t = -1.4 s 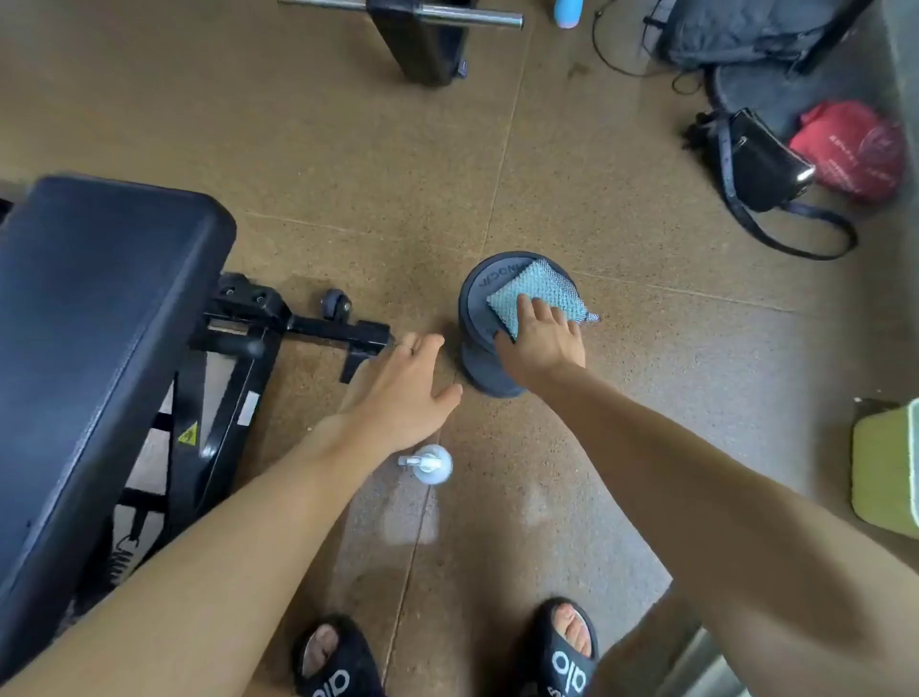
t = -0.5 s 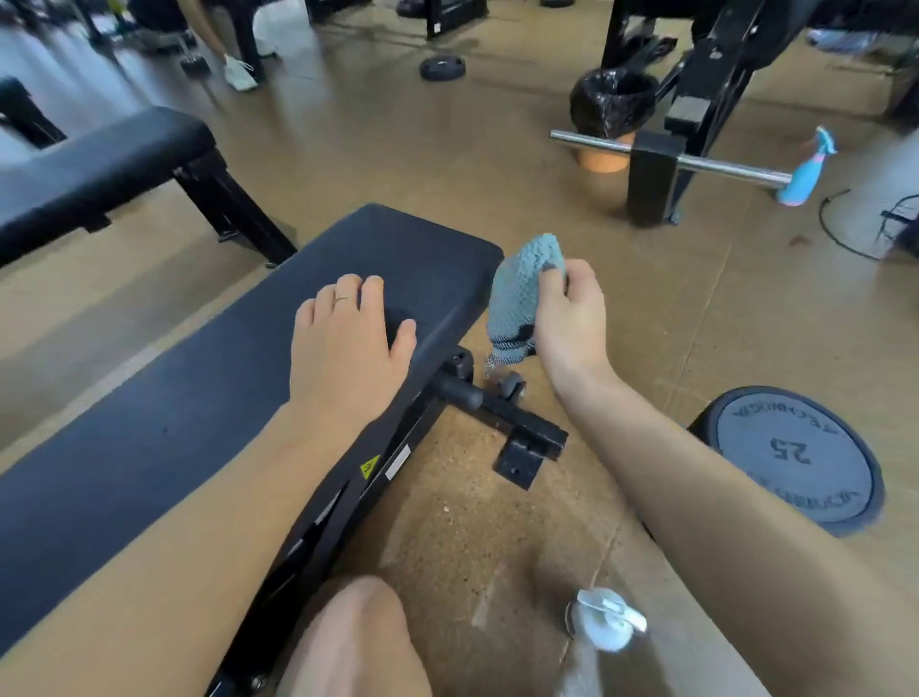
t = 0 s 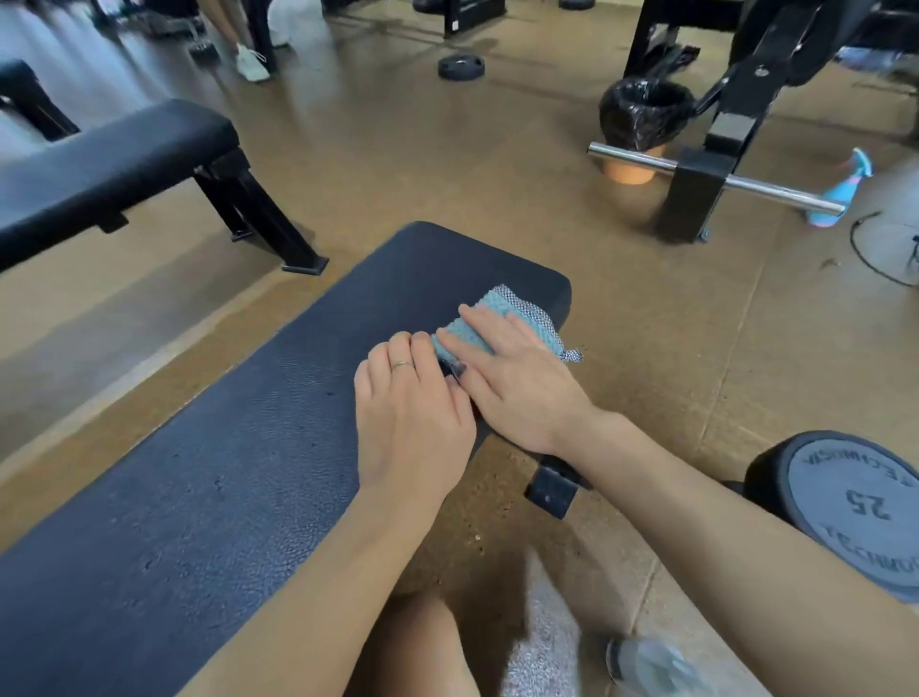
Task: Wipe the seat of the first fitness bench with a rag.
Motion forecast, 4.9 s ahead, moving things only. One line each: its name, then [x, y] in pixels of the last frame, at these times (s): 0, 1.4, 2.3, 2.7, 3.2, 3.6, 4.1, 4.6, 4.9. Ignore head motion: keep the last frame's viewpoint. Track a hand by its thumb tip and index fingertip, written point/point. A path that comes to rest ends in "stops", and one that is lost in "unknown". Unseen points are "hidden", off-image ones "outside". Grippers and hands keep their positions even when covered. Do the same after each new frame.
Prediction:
light blue cleaning rag: [501, 328] [439, 260] [470, 246] [436, 234] [439, 303] [491, 323] [534, 303] [485, 315] [500, 292]
left hand: [438, 378]/[419, 352] [440, 379]/[421, 377] [434, 376]/[420, 377] [437, 376]/[424, 378] [430, 377]/[420, 378] [428, 379]/[421, 385] [431, 373]/[416, 394] [430, 374]/[416, 394] [387, 420]/[357, 422]
right hand: [464, 364]/[444, 334] [415, 281]/[389, 258] [474, 257]/[449, 239] [440, 241]/[415, 224] [421, 338]/[380, 323] [467, 361]/[432, 338] [505, 335]/[481, 304] [450, 346]/[421, 307] [479, 312]/[446, 289]

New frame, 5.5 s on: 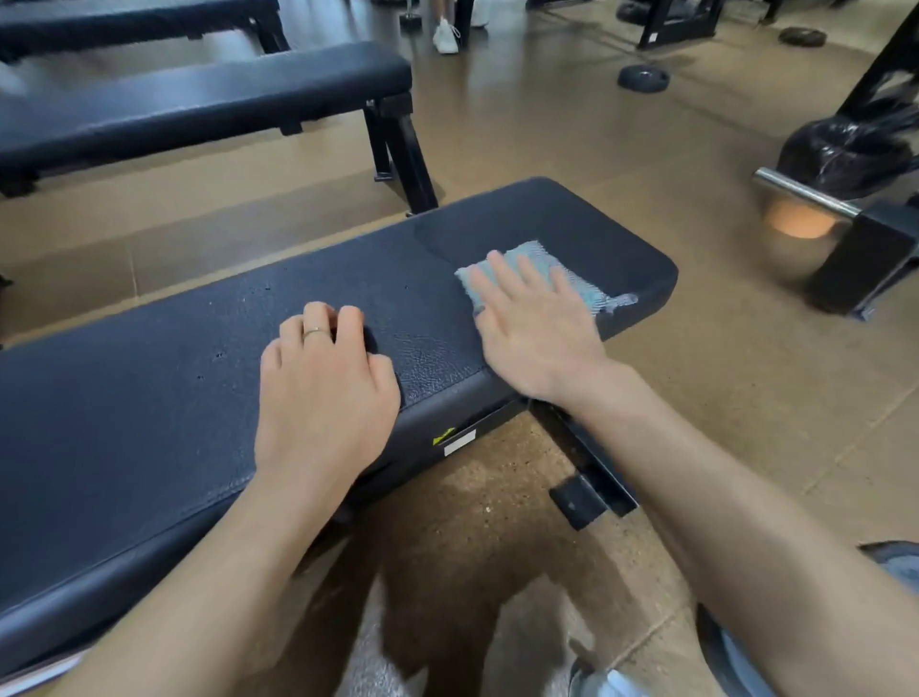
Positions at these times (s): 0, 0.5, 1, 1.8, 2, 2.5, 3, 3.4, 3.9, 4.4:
light blue cleaning rag: [528, 283] [470, 308] [365, 266] [400, 227] [508, 195] [431, 252] [403, 334] [333, 375] [321, 397] [279, 350]
left hand: [362, 356]/[350, 347] [365, 357]/[353, 350] [358, 361]/[343, 346] [362, 357]/[348, 351] [360, 357]/[349, 351] [359, 361]/[348, 353] [243, 410]/[230, 388] [216, 428]/[205, 414] [216, 428]/[207, 411] [206, 429]/[198, 401]
right hand: [487, 305]/[474, 265] [436, 337]/[412, 295] [339, 286]/[310, 269] [341, 242]/[343, 248] [478, 190]/[477, 202] [411, 269]/[389, 247] [383, 368]/[340, 331] [285, 431]/[272, 385] [276, 467]/[254, 414] [236, 392]/[203, 358]

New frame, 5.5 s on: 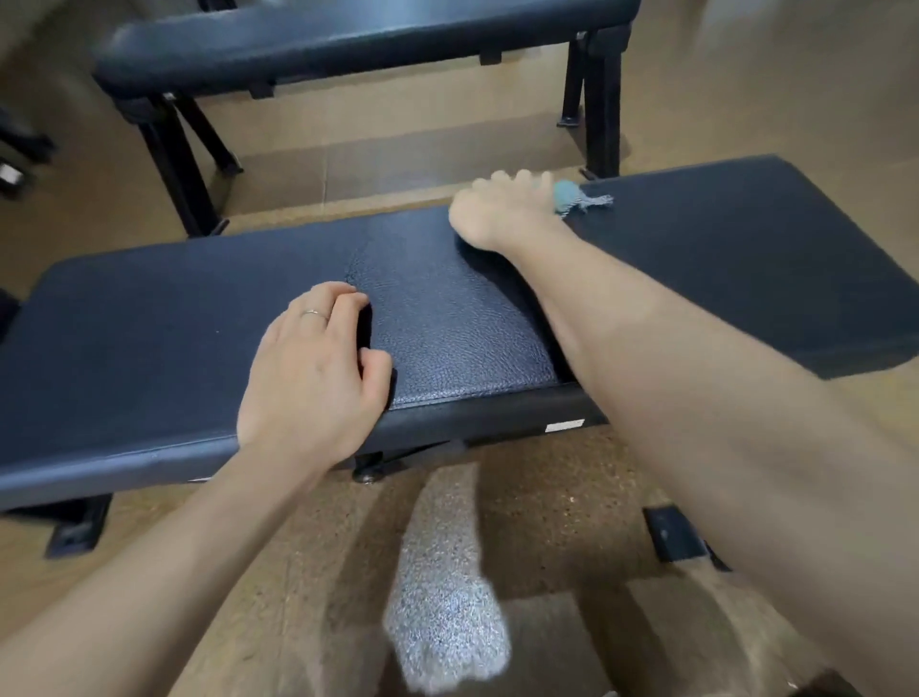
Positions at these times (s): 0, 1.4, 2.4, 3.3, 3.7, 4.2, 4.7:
light blue cleaning rag: [553, 195] [255, 367] [423, 216] [359, 265] [452, 289] [454, 295] [437, 211]
left hand: [364, 350]/[359, 316] [151, 384]/[187, 345] [156, 385]/[182, 349] [160, 384]/[182, 355] [153, 386]/[178, 359] [155, 387]/[180, 358] [160, 382]/[182, 350]
right hand: [478, 203]/[487, 201] [214, 414]/[234, 349] [414, 217]/[407, 208] [300, 286]/[321, 259] [403, 302]/[407, 261] [414, 308]/[418, 267] [391, 212]/[387, 200]

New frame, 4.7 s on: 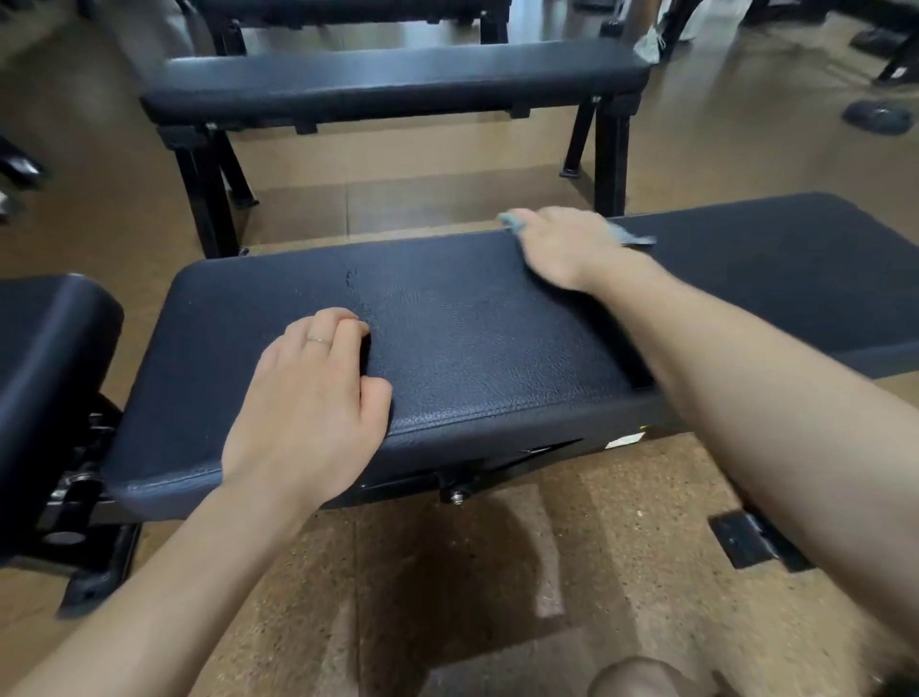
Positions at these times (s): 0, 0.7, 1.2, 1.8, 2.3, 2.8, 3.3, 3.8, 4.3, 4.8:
light blue cleaning rag: [567, 227] [521, 242] [429, 361] [262, 391] [244, 382] [314, 377] [365, 241] [287, 246] [406, 245] [419, 277]
left hand: [364, 373]/[360, 347] [359, 372]/[357, 343] [237, 382]/[218, 332] [147, 399]/[167, 384] [144, 395]/[161, 377] [142, 395]/[170, 385] [140, 398]/[136, 350] [150, 389]/[148, 352] [146, 393]/[153, 358] [146, 396]/[159, 367]
right hand: [529, 225]/[509, 218] [499, 249]/[485, 223] [402, 413]/[376, 353] [255, 455]/[215, 407] [215, 455]/[181, 413] [295, 437]/[258, 392] [349, 239]/[333, 230] [193, 269]/[211, 272] [356, 264]/[356, 253] [399, 298]/[377, 264]

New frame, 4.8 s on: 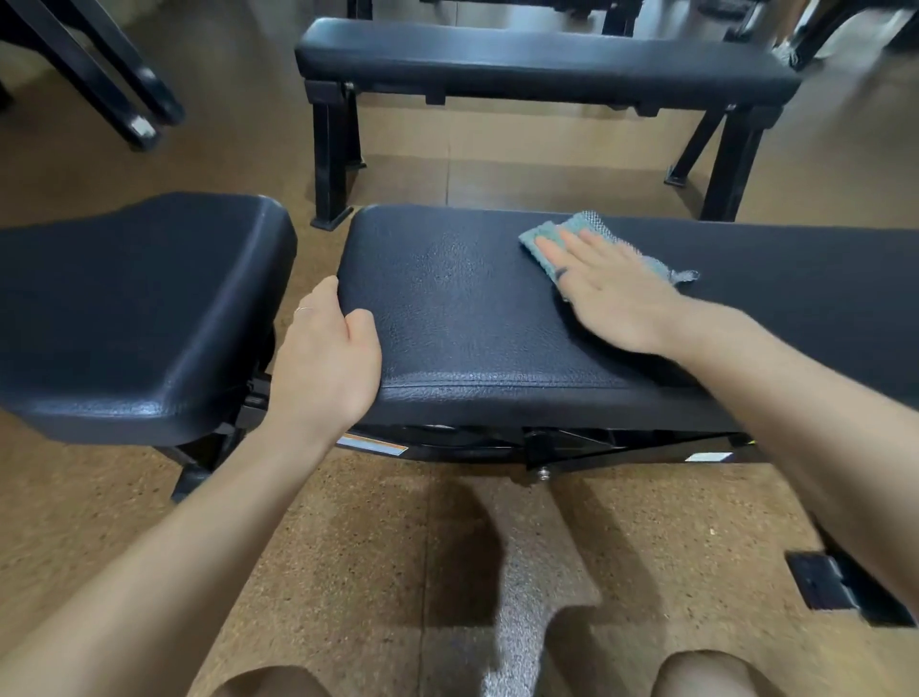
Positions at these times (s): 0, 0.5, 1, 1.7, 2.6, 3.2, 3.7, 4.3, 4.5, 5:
light blue cleaning rag: [589, 249] [690, 253] [463, 262] [436, 210] [598, 218] [546, 272] [459, 330] [387, 342] [340, 316] [330, 300]
left hand: [347, 311]/[349, 289] [348, 310]/[344, 284] [345, 309]/[353, 293] [343, 309]/[349, 289] [342, 310]/[342, 281] [342, 312]/[353, 277] [337, 310]/[341, 276] [307, 388]/[323, 349] [312, 400]/[305, 373] [332, 407]/[299, 387]
right hand: [568, 266]/[544, 231] [664, 259]/[643, 227] [455, 276]/[419, 249] [421, 221]/[392, 204] [577, 208]/[566, 206] [533, 297]/[483, 266] [446, 381]/[394, 335] [394, 407]/[342, 363] [313, 366]/[301, 345] [290, 359]/[336, 373]

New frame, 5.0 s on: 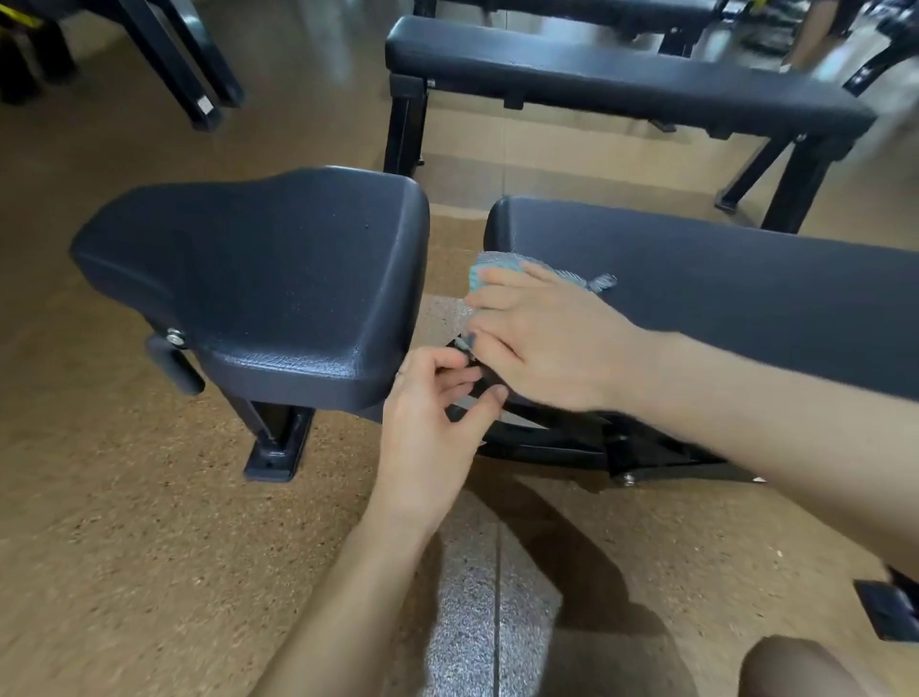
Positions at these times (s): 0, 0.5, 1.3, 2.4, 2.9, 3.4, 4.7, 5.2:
light blue cleaning rag: [513, 280] [520, 225] [583, 207] [529, 276] [338, 253] [355, 277] [333, 291] [264, 331]
left hand: [500, 388]/[473, 364] [503, 389]/[487, 366] [518, 393]/[491, 368] [376, 332]/[357, 293] [208, 326]/[154, 301] [226, 318]/[249, 297] [209, 325]/[186, 311] [162, 316]/[133, 275]
right hand: [478, 334]/[496, 355] [477, 251]/[481, 271] [589, 201]/[576, 196] [518, 300]/[493, 275] [314, 266]/[294, 236] [326, 317]/[300, 268] [313, 331]/[331, 280] [276, 400]/[220, 358]

